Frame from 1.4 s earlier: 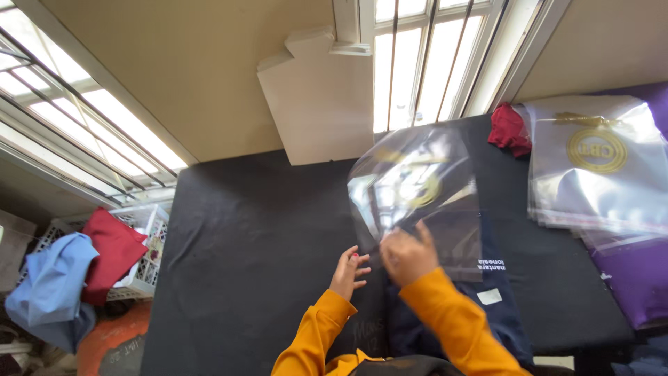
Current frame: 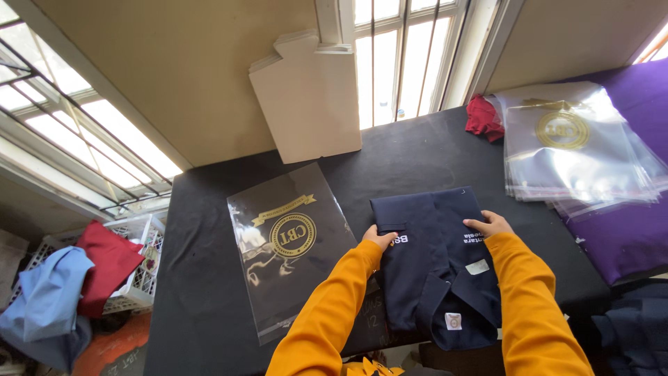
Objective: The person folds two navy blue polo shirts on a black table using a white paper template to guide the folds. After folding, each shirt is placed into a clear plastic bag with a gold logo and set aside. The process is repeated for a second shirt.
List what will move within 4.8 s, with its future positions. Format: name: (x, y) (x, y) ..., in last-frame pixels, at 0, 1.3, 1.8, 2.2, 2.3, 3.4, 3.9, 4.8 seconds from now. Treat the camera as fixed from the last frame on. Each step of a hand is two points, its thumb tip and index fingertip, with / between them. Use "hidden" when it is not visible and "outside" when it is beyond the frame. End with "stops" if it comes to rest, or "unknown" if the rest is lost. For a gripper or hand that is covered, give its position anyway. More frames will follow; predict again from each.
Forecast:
clear plastic bag with gold logo: (292, 249) (292, 249) (298, 230) (308, 224) (309, 223) (372, 204) (354, 231) (358, 249)
navy blue polo shirt: (438, 263) (435, 263) (424, 276) (398, 280) (387, 288) (394, 256) (389, 269) (381, 264)
left hand: (402, 228)/(383, 216) (289, 336)/(294, 309) (304, 289)/(307, 272) (316, 284)/(323, 278) (318, 278)/(320, 271) (354, 286)/(333, 265) (352, 252)/(377, 252) (355, 309)/(363, 303)
right hand: (455, 216)/(466, 209) (407, 220)/(418, 216) (404, 257)/(403, 249) (383, 270)/(387, 260) (368, 280)/(370, 268) (387, 216)/(390, 203) (357, 224)/(366, 219) (346, 287)/(335, 267)

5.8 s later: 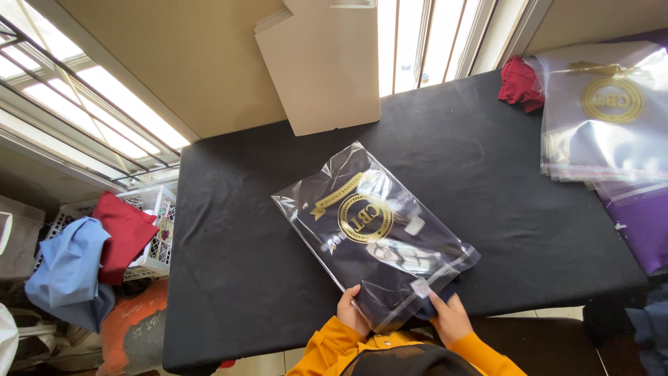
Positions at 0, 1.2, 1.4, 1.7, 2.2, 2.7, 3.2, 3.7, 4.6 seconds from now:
clear plastic bag with gold logo: (374, 232) (339, 204) (335, 204) (335, 206) (331, 215) (327, 215) (360, 161) (362, 199) (357, 203)
navy blue polo shirt: (381, 238) (340, 209) (335, 207) (335, 207) (331, 215) (332, 217) (368, 165) (354, 198) (354, 198)
left hand: (357, 284)/(378, 282) (359, 289)/(335, 251) (364, 270)/(350, 256) (354, 259)/(343, 252) (330, 281)/(324, 266) (303, 253)/(300, 248) (317, 265)/(327, 257) (339, 282)/(314, 263) (369, 267)/(382, 251)
right hand: (431, 291)/(430, 283) (376, 243)/(379, 231) (368, 244)/(367, 240) (362, 250)/(362, 248) (391, 271)/(382, 263) (381, 216)/(381, 211) (393, 181)/(377, 163) (355, 327)/(354, 320) (381, 284)/(381, 278)

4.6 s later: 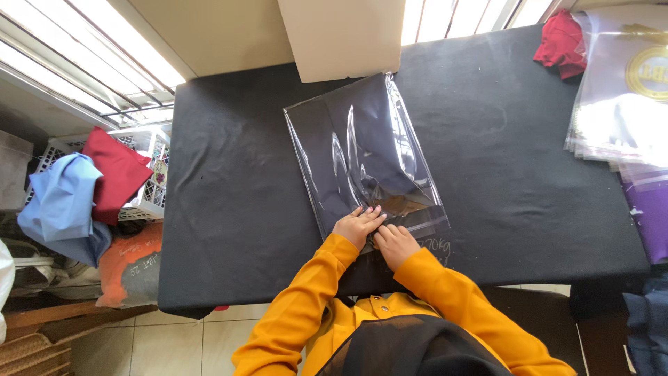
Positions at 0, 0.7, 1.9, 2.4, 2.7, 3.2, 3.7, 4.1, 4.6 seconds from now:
clear plastic bag with gold logo: (362, 162) (362, 167) (364, 170) (364, 170) (363, 176) (363, 173) (365, 194) stops
navy blue polo shirt: (362, 157) (362, 157) (364, 167) (364, 167) (364, 174) (365, 175) (365, 196) stops
left hand: (368, 228)/(384, 214) (323, 249)/(340, 237) (323, 236)/(325, 243) (359, 248)/(369, 235) (351, 220)/(366, 203) (272, 159)/(280, 159) (342, 177)/(320, 152) (348, 187)/(331, 163) (348, 185)/(330, 162)
right hand: (378, 246)/(379, 240) (571, 223)/(596, 215) (433, 215)/(434, 216) (416, 214)/(421, 217) (431, 210)/(416, 209) (435, 186)/(441, 173) (375, 184)/(385, 156) (370, 190)/(377, 165) (368, 188)/(375, 165)

